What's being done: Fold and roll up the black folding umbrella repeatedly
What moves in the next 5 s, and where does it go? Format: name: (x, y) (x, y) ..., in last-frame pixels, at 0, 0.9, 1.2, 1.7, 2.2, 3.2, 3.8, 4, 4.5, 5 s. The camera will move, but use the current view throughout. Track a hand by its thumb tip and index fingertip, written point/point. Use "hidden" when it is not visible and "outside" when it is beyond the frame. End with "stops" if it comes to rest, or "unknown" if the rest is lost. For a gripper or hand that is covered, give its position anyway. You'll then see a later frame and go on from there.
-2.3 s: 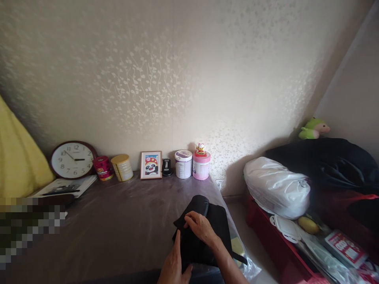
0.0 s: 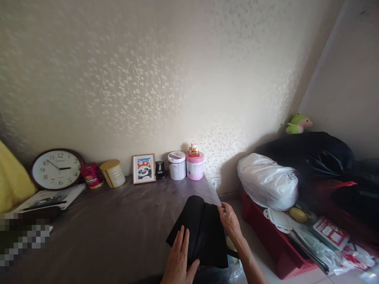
left hand: (192, 258)/(189, 231) (181, 266)/(186, 232) (184, 265)/(186, 234) (182, 266)/(176, 231) (187, 256)/(183, 239) (187, 258)/(185, 231) (189, 260)/(185, 230) (183, 266)/(184, 230) stops
right hand: (220, 207)/(220, 204) (195, 206)/(193, 207) (187, 208)/(187, 206) (183, 213)/(183, 209) (180, 217)/(178, 226) (187, 202)/(183, 204) (222, 208)/(220, 207) (219, 211)/(216, 213) (219, 211)/(218, 216) (211, 204)/(210, 212)

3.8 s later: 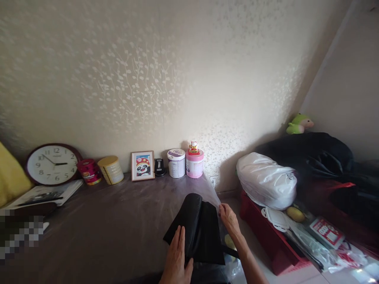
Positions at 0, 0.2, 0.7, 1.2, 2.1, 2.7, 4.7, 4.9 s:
left hand: (187, 257)/(184, 228) (181, 264)/(182, 228) (180, 263)/(182, 227) (180, 265)/(182, 228) (182, 265)/(184, 232) (185, 251)/(183, 235) (177, 259)/(177, 223) (177, 259)/(178, 223)
right hand: (221, 206)/(219, 206) (218, 209)/(215, 212) (218, 209)/(217, 215) (211, 202)/(209, 211) (188, 199)/(191, 196) (182, 206)/(179, 210) (210, 205)/(210, 209) (212, 208)/(212, 211)

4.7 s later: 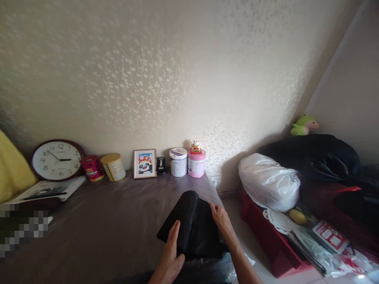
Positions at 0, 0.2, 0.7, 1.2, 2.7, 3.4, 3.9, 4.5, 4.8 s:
left hand: (178, 257)/(179, 221) (178, 258)/(179, 222) (178, 258)/(180, 222) (179, 260)/(181, 224) (183, 266)/(185, 230) (175, 256)/(176, 223) (176, 259)/(178, 223) (178, 261)/(179, 225) (173, 247)/(178, 222)
right hand: (212, 205)/(211, 209) (214, 208)/(214, 211) (211, 204)/(212, 213) (199, 194)/(198, 201) (179, 212)/(175, 213) (210, 214)/(205, 207) (193, 214)/(188, 208) (186, 206)/(181, 203) (196, 204)/(191, 200)

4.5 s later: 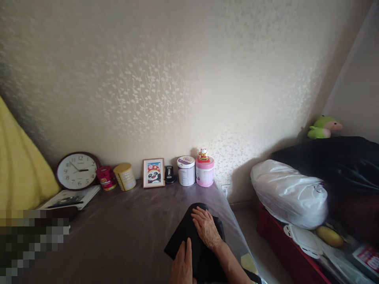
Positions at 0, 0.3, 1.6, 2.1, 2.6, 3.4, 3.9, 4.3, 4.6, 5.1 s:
black folding umbrella: (195, 241) (193, 238) hidden hidden (207, 238) (206, 243) (204, 244) stops
left hand: (187, 283)/(188, 240) (182, 266)/(186, 237) unknown
right hand: (195, 219)/(190, 215) (205, 218)/(200, 212) unknown

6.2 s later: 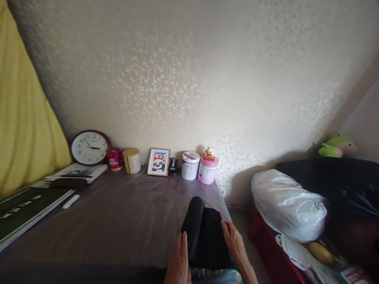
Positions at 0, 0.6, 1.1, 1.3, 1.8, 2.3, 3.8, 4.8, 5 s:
left hand: (182, 268)/(184, 233) (181, 273)/(184, 235) (181, 269)/(185, 238) (182, 270)/(184, 240) (189, 256)/(189, 236) (186, 259)/(189, 237) (189, 263)/(186, 230) (182, 271)/(182, 235) (182, 269)/(179, 230)
right hand: (223, 222)/(221, 224) (207, 211)/(204, 210) (191, 210)/(191, 206) (188, 212)/(186, 210) (185, 216)/(183, 225) (187, 218)/(182, 220) (213, 222)/(212, 223) (189, 212)/(189, 208) (189, 212)/(187, 212)

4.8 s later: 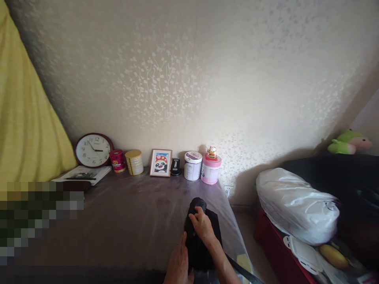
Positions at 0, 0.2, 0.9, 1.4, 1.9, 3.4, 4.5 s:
left hand: (186, 275)/(186, 237) (186, 272)/(182, 232) (187, 269)/(187, 238) (183, 264)/(188, 237) (184, 267)/(187, 238) (183, 271)/(187, 234) (184, 264)/(184, 232)
right hand: (192, 214)/(192, 209) (192, 213)/(190, 213) (190, 216)/(188, 222) (190, 218)/(186, 222) (190, 217)/(184, 219) (211, 212)/(210, 205) (209, 223)/(209, 217)

